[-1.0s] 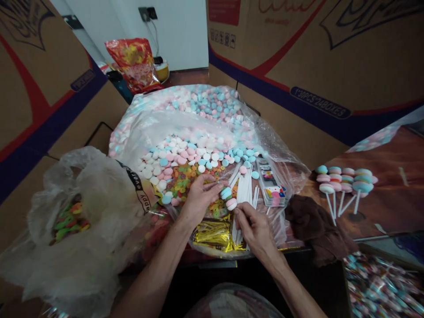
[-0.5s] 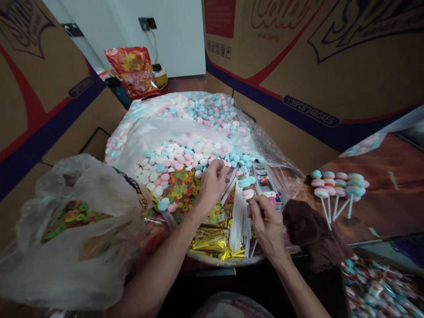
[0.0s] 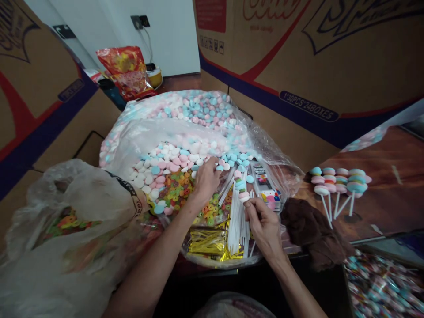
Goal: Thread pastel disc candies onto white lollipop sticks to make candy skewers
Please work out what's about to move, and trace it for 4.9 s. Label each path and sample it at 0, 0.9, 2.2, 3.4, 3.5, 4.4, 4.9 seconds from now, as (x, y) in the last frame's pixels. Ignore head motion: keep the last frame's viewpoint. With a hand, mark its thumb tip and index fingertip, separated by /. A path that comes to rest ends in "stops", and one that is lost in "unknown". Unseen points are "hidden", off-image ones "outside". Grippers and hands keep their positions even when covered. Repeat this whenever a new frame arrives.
pastel candy skewer: (243, 193) (242, 193) (231, 202) (230, 201) (231, 202) (329, 188) (354, 184)
blue disc candy: hidden hidden (220, 181) (226, 188) (227, 188) (326, 168) hidden
left hand: (218, 170)/(220, 161) (220, 169)/(226, 164) (221, 184)/(224, 179) (224, 187)/(227, 181) (224, 188)/(228, 183) (226, 181)/(221, 173) (211, 179)/(213, 174)
right hand: (247, 203)/(245, 212) (247, 203)/(245, 211) (236, 210)/(238, 221) (236, 211)/(234, 219) (235, 211)/(235, 220) (333, 202)/(322, 203) (340, 192)/(348, 189)

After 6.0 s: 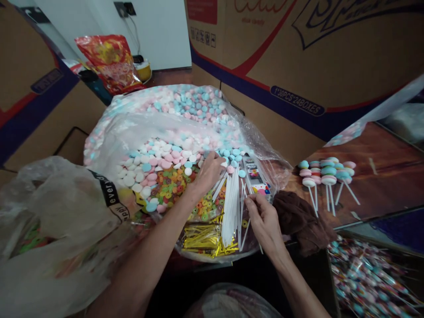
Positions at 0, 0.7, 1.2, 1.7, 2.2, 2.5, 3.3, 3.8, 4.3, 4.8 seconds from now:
white lollipop stick with candies: (252, 208) (231, 201) (222, 195) (221, 192) (228, 185) (233, 194) (233, 203) (222, 204) (222, 197) (217, 204)
white disc candy: (224, 163) (214, 177) (213, 180) (215, 182) (227, 182) (231, 191) (233, 200) (222, 202) (221, 195) (217, 202)
left hand: (222, 165)/(226, 164) (221, 180)/(221, 177) (217, 182)/(220, 175) (213, 184)/(218, 174) (213, 191)/(221, 187) (219, 203)/(224, 203) (214, 193)/(218, 190) (214, 191)/(215, 190) (213, 188)/(212, 182) (214, 191)/(212, 184)
right hand: (247, 199)/(245, 204) (232, 203)/(227, 201) (227, 203)/(222, 204) (223, 196)/(223, 207) (229, 188)/(230, 197) (235, 196)/(234, 204) (235, 210)/(233, 215) (226, 210)/(223, 215) (225, 204)/(222, 209) (221, 210)/(221, 218)

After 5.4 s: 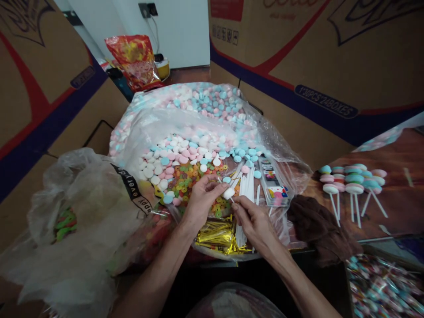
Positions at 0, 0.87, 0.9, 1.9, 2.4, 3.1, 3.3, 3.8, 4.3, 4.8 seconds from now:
white lollipop stick with candies: (229, 194) (245, 193) (245, 193) (237, 197) (234, 197) (233, 194) (237, 190) (240, 191) (237, 192) (237, 193)
blue and white disc candy: hidden (221, 167) (219, 165) (218, 174) (222, 177) (230, 189) (235, 183) (238, 183) (234, 184) (233, 185)
left hand: (229, 183)/(223, 179) (221, 169)/(225, 167) (219, 167)/(223, 165) (223, 174)/(222, 169) (222, 176)/(224, 170) (229, 190)/(234, 184) (229, 179)/(235, 174) (223, 172)/(226, 171) (230, 175)/(229, 170) (231, 178)/(230, 177)
right hand: (234, 204)/(229, 205) (247, 200)/(243, 205) (247, 200)/(243, 205) (241, 206)/(237, 210) (238, 204)/(235, 212) (234, 199)/(235, 210) (240, 196)/(240, 207) (245, 199)/(242, 206) (242, 201)/(236, 201) (241, 201)/(239, 208)

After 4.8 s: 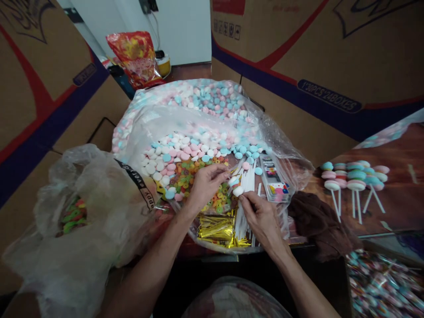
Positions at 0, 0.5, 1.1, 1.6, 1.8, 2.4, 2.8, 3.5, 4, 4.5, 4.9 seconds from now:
white lollipop stick with candies: (237, 189) (236, 189) (261, 180) (261, 180) (260, 180) (249, 184) (247, 185) (245, 184) (244, 184) (246, 184) (248, 182)
pink disc candy: (246, 165) (246, 165) (246, 164) (251, 160) (252, 160) (238, 164) (238, 166) (238, 170) (240, 170) (243, 177) (246, 172)
left hand: (232, 174)/(230, 173) (232, 174)/(221, 173) (246, 161)/(247, 162) (245, 162)/(251, 159) (248, 162)/(254, 159) (240, 170)/(241, 161) (240, 171)/(243, 165) (235, 172)/(243, 167) (239, 171)/(243, 167) (242, 176)/(248, 172) (243, 174)/(247, 168)
right hand: (242, 197)/(239, 204) (240, 197)/(237, 204) (261, 190)/(258, 198) (261, 191)/(257, 199) (261, 191)/(257, 199) (251, 193)/(248, 200) (250, 193)/(248, 201) (248, 191)/(251, 203) (248, 192)/(251, 202) (249, 191)/(249, 201) (249, 189)/(247, 199)

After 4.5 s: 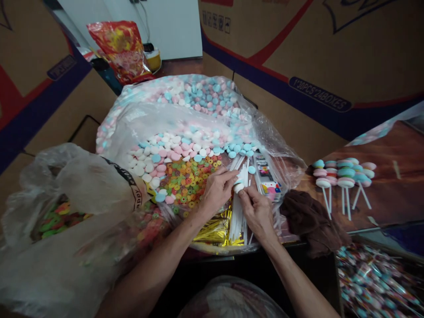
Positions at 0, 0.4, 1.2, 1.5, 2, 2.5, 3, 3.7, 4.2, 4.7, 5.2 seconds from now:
white lollipop stick with candies: (238, 185) (241, 183) (340, 173) (328, 178) (343, 174) (345, 177) stops
white lollipop stick with candies: hidden hidden hidden hidden hidden hidden (256, 191) (276, 204) (251, 183) (239, 184) (230, 195)
white disc candy: hidden hidden hidden (219, 193) (221, 193) (218, 178) (246, 170) (252, 169) (235, 177) (226, 181) (215, 175)
left hand: (236, 176)/(241, 173) (236, 175)/(240, 168) (228, 186)/(230, 190) (218, 196)/(223, 192) (218, 195)/(224, 195) (218, 180)/(221, 181) (243, 170)/(247, 170) (252, 169)/(254, 172) (240, 176)/(237, 174) (233, 182)/(230, 180) (220, 174)/(216, 167)
right hand: (242, 192)/(243, 203) (242, 190)/(241, 200) (346, 184)/(334, 188) (336, 184)/(332, 184) (346, 187)/(344, 187) (251, 197)/(250, 194) (256, 198)/(255, 198) (277, 217)/(273, 218) (244, 183)/(240, 181) (240, 183)/(233, 181) (234, 206)/(227, 197)

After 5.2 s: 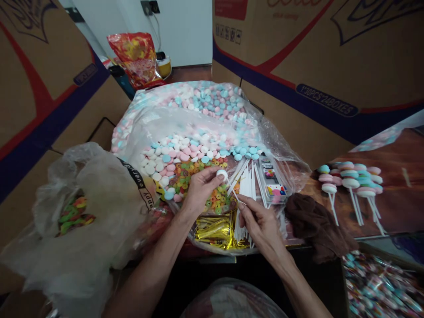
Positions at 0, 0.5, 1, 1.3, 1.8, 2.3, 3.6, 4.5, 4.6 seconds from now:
white lollipop stick with candies: (236, 195) (230, 192) (227, 193) (239, 185) (241, 187) (235, 184) (236, 184) (233, 190) (236, 191)
white disc candy: (222, 175) (221, 177) (222, 183) (239, 184) (241, 185) (235, 183) (236, 183) (233, 189) (236, 191)
left hand: (226, 174)/(223, 168) (223, 176)/(221, 168) (222, 186)/(225, 178) (231, 176)/(237, 170) (224, 165)/(228, 163) (228, 166)/(230, 164) (220, 165)/(221, 167) (236, 181)/(228, 187) (240, 183)/(231, 191)
right hand: (240, 205)/(233, 197) (236, 203)/(229, 199) (228, 197)/(228, 209) (240, 187)/(240, 199) (242, 190)/(240, 201) (236, 189)/(235, 199) (238, 190)/(238, 203) (236, 195)/(233, 205) (237, 194)/(236, 207)

